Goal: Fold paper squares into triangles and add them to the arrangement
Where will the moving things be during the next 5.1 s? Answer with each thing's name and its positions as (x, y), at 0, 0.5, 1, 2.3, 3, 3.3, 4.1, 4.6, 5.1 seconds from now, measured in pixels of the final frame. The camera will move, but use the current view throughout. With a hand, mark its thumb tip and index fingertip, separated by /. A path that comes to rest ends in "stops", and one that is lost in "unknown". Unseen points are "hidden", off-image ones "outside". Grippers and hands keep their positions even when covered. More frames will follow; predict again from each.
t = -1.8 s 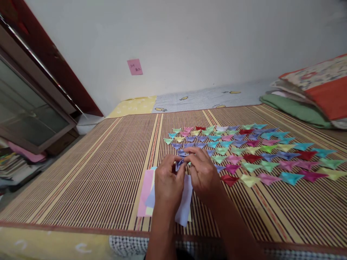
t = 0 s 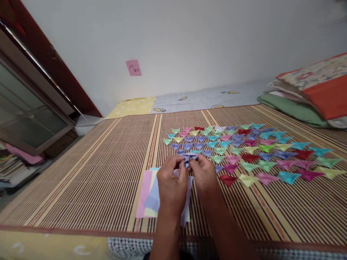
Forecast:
small folded lavender paper triangle: (188, 158) (187, 157) (187, 157) (180, 168) (183, 168) (182, 169) (182, 166) (183, 164) (180, 166)
left hand: (181, 162)/(187, 160) (181, 164)/(187, 163) (189, 162)/(190, 163) (178, 161)/(176, 161) (179, 158)/(182, 163) (183, 159)/(185, 162) (177, 155)/(181, 155) (188, 161)/(182, 157) (181, 158)/(177, 159)
right hand: (188, 160)/(188, 160) (187, 159)/(187, 161) (186, 159)/(189, 161) (184, 164)/(183, 163) (186, 163)/(185, 169) (185, 165)/(183, 169) (186, 159)/(188, 163) (189, 159)/(191, 165) (183, 164)/(186, 167)

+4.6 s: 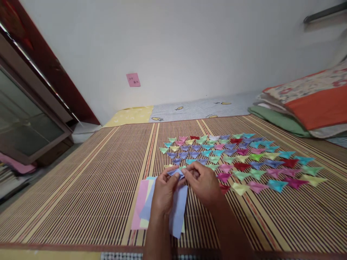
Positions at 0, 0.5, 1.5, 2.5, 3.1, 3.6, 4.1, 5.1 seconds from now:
small folded lavender paper triangle: (178, 173) (175, 176) (171, 174) (175, 156) (164, 160) stops
lavender paper square: (177, 207) (177, 207) (177, 207) (177, 207) (177, 207) (177, 207) (177, 207) (183, 179)
left hand: (182, 171)/(178, 167) (177, 168)/(173, 169) (163, 162)/(170, 167) (142, 166)/(149, 166) (143, 169)/(146, 168) (145, 168)/(147, 168) (124, 171)/(128, 169) (166, 166)/(164, 172)
right hand: (184, 169)/(186, 175) (179, 174)/(182, 177) (181, 175)/(179, 173) (183, 157)/(182, 159) (163, 158)/(164, 153) unknown

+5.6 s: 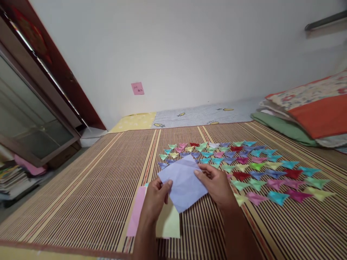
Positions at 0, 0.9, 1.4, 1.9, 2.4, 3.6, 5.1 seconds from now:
lavender paper square: (183, 182) (176, 165) (166, 160) (174, 162) (172, 163) (167, 164) (182, 188)
left hand: (175, 179)/(170, 188) (163, 172)/(159, 177) (162, 169)/(157, 164) (170, 161)/(162, 159) (167, 165)/(162, 162) (169, 167)/(168, 165) (177, 176)/(177, 170)
right hand: (194, 171)/(194, 169) (192, 167)/(195, 171) (177, 164)/(182, 155) (187, 160)/(188, 164) (183, 165)/(184, 163) (180, 169)/(181, 175) (185, 174)/(182, 177)

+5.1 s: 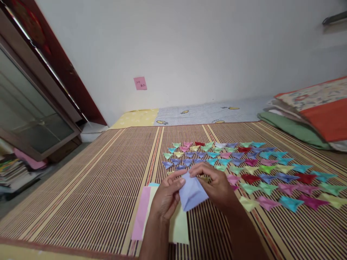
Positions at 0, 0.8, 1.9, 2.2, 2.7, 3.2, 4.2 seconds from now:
lavender paper square: (191, 191) (175, 174) (183, 173) (184, 174) (183, 177) (184, 178) (171, 175)
left hand: (187, 178)/(185, 171) (172, 169)/(168, 170) (187, 175)/(182, 175) (183, 174)/(180, 174) (184, 176)/(182, 175) (183, 176)/(183, 175) (178, 174)/(171, 165)
right hand: (195, 177)/(192, 179) (182, 184)/(173, 182) (185, 173)/(186, 171) (184, 173)/(186, 178) (186, 168)/(187, 172) (188, 169)/(189, 171) (179, 175)/(172, 175)

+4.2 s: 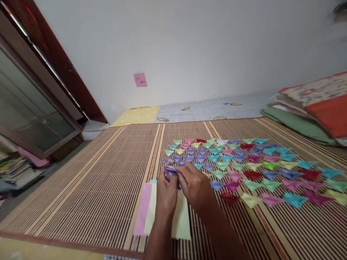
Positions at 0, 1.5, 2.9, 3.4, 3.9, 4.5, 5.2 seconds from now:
lavender paper square: (172, 172) (184, 170) (184, 182) (176, 180) (175, 182) (176, 182) (178, 183)
left hand: (180, 171)/(172, 161) (175, 168)/(177, 163) (180, 174)/(186, 174) (167, 167)/(177, 171) (167, 165)/(178, 174) (168, 166)/(178, 174) (180, 174)/(175, 182)
right hand: (180, 171)/(173, 171) (191, 162)/(192, 164) (187, 170)/(186, 170) (183, 181)/(180, 178) (179, 185)/(177, 181) (182, 177)/(178, 178) (180, 173)/(183, 178)

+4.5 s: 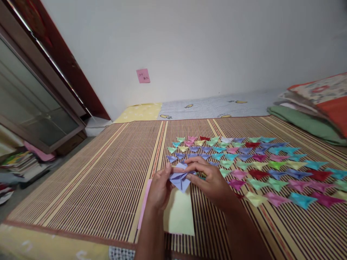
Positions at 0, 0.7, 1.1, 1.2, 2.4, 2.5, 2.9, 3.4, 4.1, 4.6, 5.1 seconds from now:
lavender paper square: (181, 178) (183, 179) (184, 182) (184, 182) (188, 190) (188, 189) (182, 180) (179, 175) stops
left hand: (173, 163)/(183, 171) (185, 171)/(180, 179) (185, 171)/(182, 180) (185, 171)/(182, 181) (191, 182)/(187, 189) (192, 183)/(188, 188) (185, 174)/(181, 180) (181, 168)/(177, 176) (181, 168)/(171, 171) (181, 169)/(175, 175) (180, 169)/(174, 175)
right hand: (187, 173)/(183, 175) (185, 170)/(188, 174) (186, 170)/(187, 168) (186, 171)/(185, 166) (186, 176)/(187, 177) (187, 175)/(189, 179) (187, 174)/(191, 179) (185, 168)/(190, 177) (185, 169)/(191, 178) stops

